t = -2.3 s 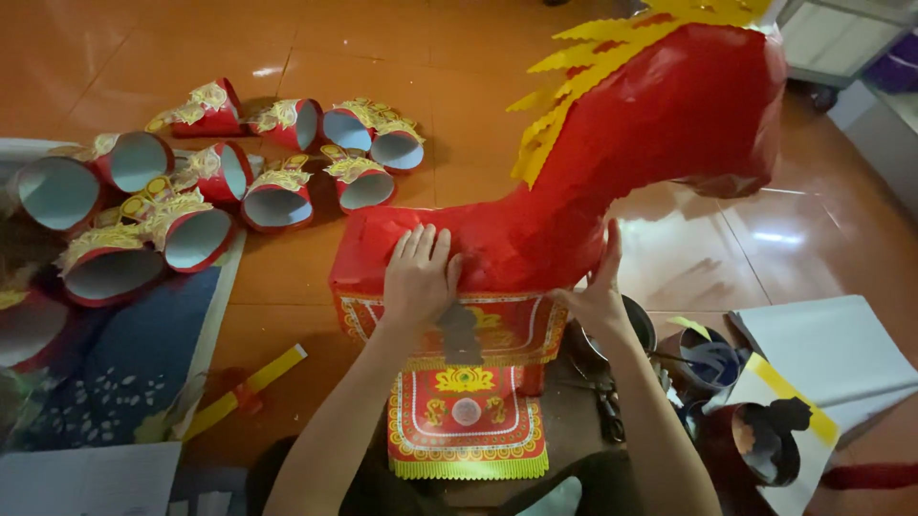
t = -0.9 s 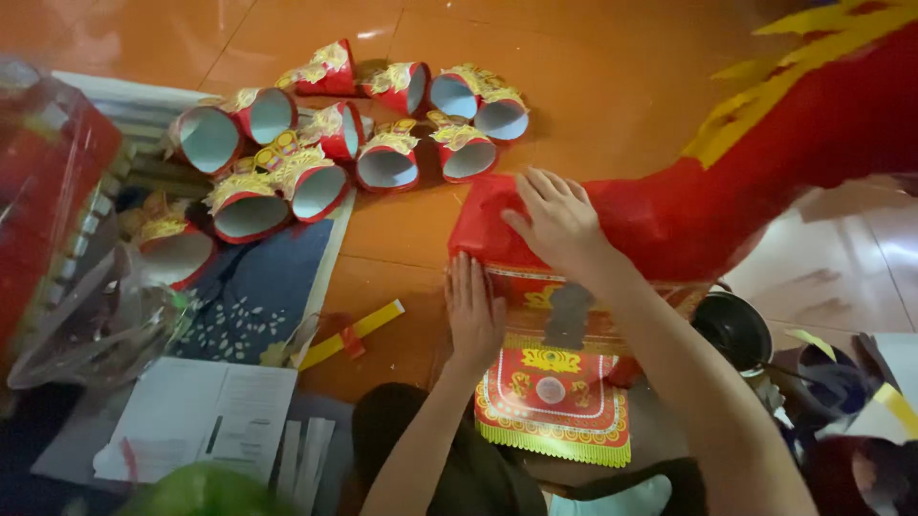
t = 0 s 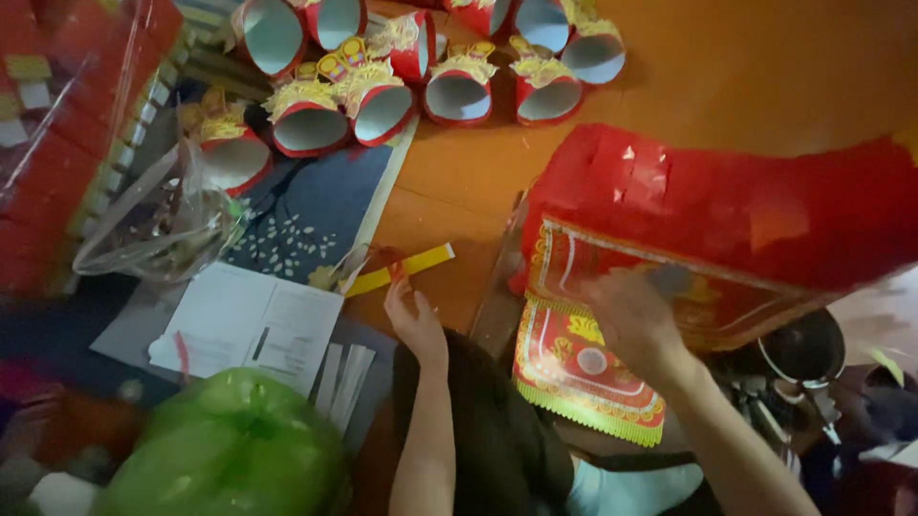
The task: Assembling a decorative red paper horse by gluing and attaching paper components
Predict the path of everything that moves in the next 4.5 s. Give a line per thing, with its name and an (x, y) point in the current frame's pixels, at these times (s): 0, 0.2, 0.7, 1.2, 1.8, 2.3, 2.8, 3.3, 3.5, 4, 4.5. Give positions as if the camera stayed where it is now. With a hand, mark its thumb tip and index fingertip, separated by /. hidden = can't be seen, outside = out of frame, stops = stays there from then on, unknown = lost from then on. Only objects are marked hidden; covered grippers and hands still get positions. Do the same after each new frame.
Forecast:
pink and green paper saddle cutout with white back: hidden hidden outside outside outside outside outside (688, 489) (626, 418) (602, 377) (575, 354)
thin glue stick: hidden hidden hidden hidden hidden hidden hidden hidden hidden (785, 405) (772, 368)
left hand: (418, 290)/(406, 276) (474, 307)/(469, 300) (579, 396)/(570, 396) outside outside outside outside (607, 469)/(608, 458) (570, 417)/(571, 397) (554, 386)/(555, 371) (524, 351)/(516, 349)
right hand: (593, 300)/(593, 301) (647, 384)/(646, 383) outside outside outside outside outside outside outside (793, 413)/(812, 391) (767, 412)/(775, 392)

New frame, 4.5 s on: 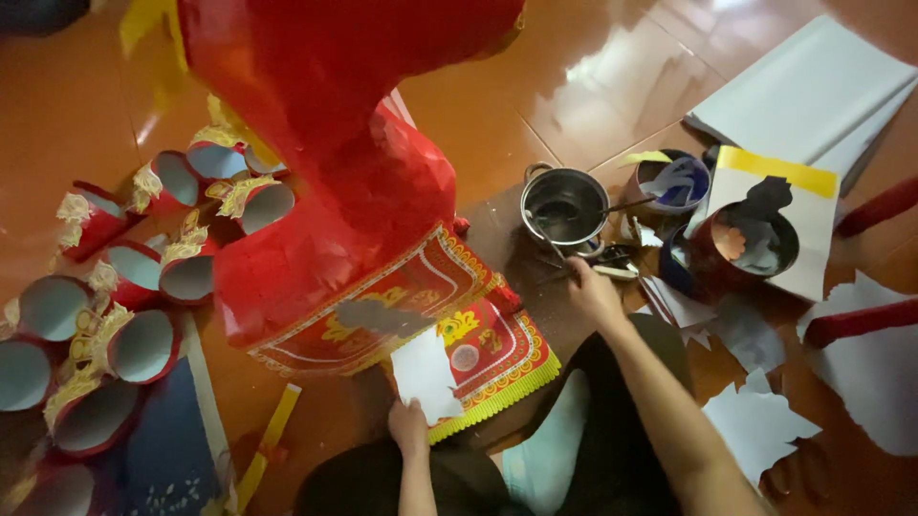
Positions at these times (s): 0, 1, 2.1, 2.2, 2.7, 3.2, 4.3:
pink and green paper saddle cutout with white back: (425, 374) (453, 360) (455, 361) (457, 359) (446, 364) (462, 358) (462, 361)
thin glue stick: (552, 247) (537, 385) (482, 390) (493, 439) (517, 386) (500, 388) (494, 371)
left hand: (411, 398)/(408, 400) (457, 371)/(448, 368) (478, 397)/(457, 373) (462, 377)/(450, 374) (450, 373)/(445, 374) (475, 399)/(459, 374) (468, 391)/(455, 376)
right hand: (574, 281)/(571, 260) (558, 404)/(542, 378) (526, 421)/(498, 405) (527, 447)/(502, 426) (557, 435)/(536, 406) (525, 410)/(506, 397) (509, 400)/(496, 378)

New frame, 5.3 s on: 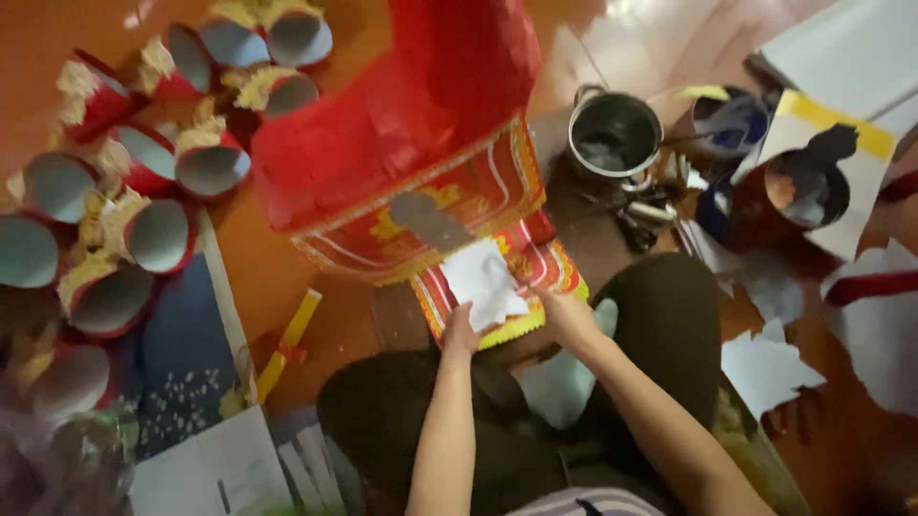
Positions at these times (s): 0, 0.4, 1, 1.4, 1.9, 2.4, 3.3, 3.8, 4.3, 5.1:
pink and green paper saddle cutout with white back: (483, 284) (478, 282) (505, 310) (506, 313) (443, 278) (349, 115) (373, 133) (388, 149) (397, 163) (366, 152)
thin glue stick: (519, 278) (640, 204) (623, 174) stops
left hand: (473, 295)/(465, 305) (491, 322)/(469, 298) (477, 345)/(479, 329) (420, 359)/(423, 357) (380, 328)/(370, 321) (254, 165)/(239, 151) (294, 164)/(286, 134) (298, 172)/(283, 137) (323, 172)/(297, 132) (336, 237)/(285, 148)
right hand: (539, 309)/(527, 294) (664, 240)/(657, 223) (531, 336)/(510, 317) (487, 356)/(480, 346) (422, 295)/(409, 290) (309, 115)/(310, 90) (345, 114)/(357, 119) (229, 122)/(270, 114) (270, 125)/(307, 116) (387, 210)/(345, 183)

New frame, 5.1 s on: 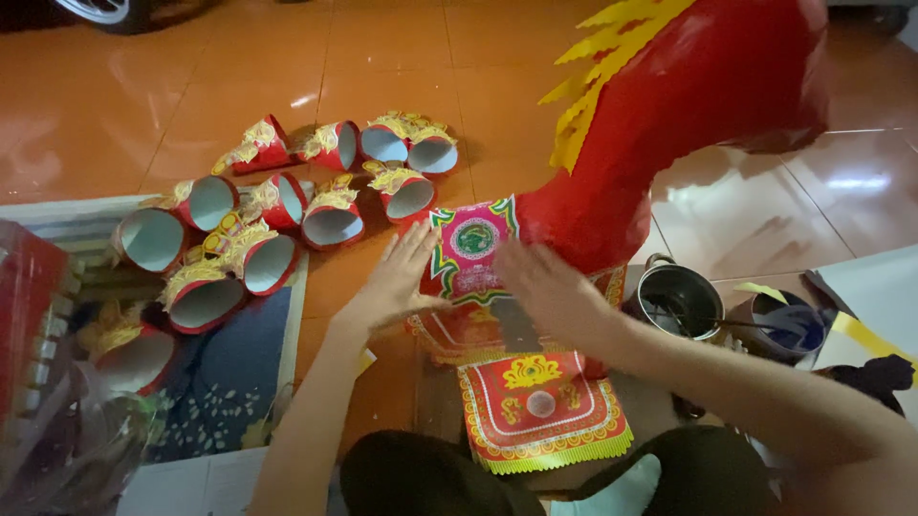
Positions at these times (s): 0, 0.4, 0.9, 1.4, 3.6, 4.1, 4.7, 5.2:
white paper strips: hidden hidden hidden hidden (310, 506) (301, 495) (308, 476) (625, 341)
left hand: (450, 305)/(442, 228) (505, 213)/(508, 194) (509, 182)/(483, 212) (507, 196)/(498, 213) (314, 499)/(312, 500) (310, 494)/(312, 498) (291, 445)/(292, 446) (587, 287)/(594, 271)
right hand: (514, 296)/(491, 267) (508, 346)/(468, 311) (498, 333)/(475, 315) (500, 330)/(477, 309) unknown

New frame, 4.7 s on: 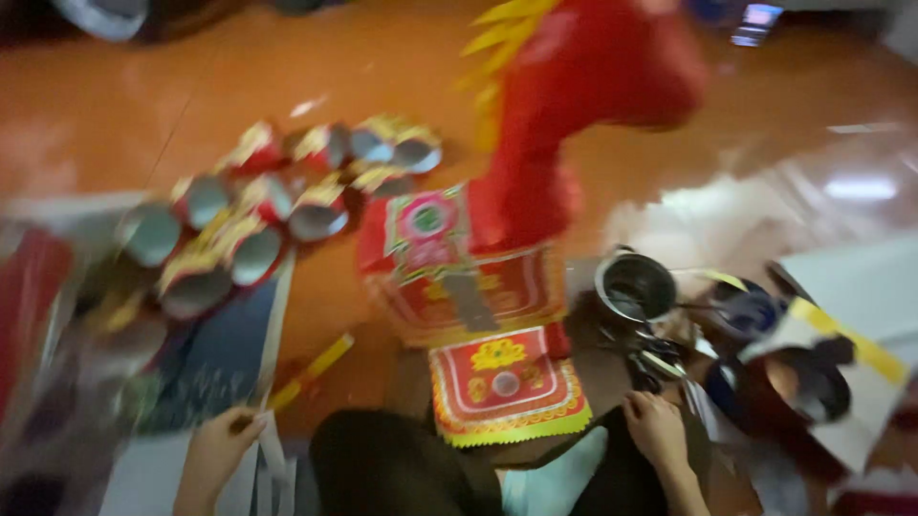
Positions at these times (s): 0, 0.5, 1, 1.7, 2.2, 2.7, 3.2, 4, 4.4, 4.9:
white paper strips: (271, 444) (494, 294) (566, 165) (568, 153) (569, 158) (562, 152) (513, 213) stops
left hand: (261, 420)/(263, 423) (494, 260)/(500, 247) (588, 92)/(586, 92) (596, 74)/(582, 67) (605, 73)/(581, 72) (589, 81)/(568, 91) (539, 470)/(537, 474) (533, 468)/(533, 474) stops
right hand: (624, 404)/(625, 399) (629, 407)/(629, 403) (630, 402)/(630, 399) (632, 400)/(629, 396) (632, 399)/(630, 395) (633, 398)/(632, 397) (616, 377)/(619, 379) (593, 324)/(611, 303) (625, 347)/(639, 327) (799, 427)/(819, 386)

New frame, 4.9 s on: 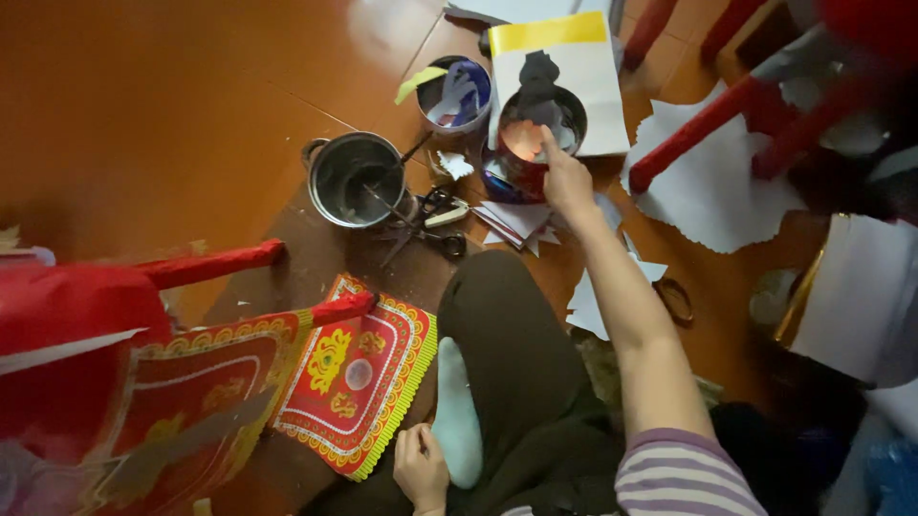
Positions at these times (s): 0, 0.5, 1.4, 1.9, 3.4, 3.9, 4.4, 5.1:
red round tin of paper cutouts: (541, 129) (611, 186) (603, 207) stops
small white paper cutout: hidden hidden hidden hidden (456, 250) (404, 427) (381, 429) (326, 238)
left hand: (423, 429)/(425, 428) (422, 427)/(430, 430) (421, 428)/(424, 426) (421, 428)/(426, 428) (423, 418)/(426, 416) (403, 408)/(401, 395) (377, 426)/(376, 413) (391, 409)/(400, 392)
right hand: (557, 174)/(543, 124) (614, 233)/(616, 190) (533, 186)/(531, 183) (529, 169)/(517, 164) (473, 257)/(482, 249) (409, 485)/(375, 448) (411, 455)/(387, 422) (342, 226)/(348, 232)

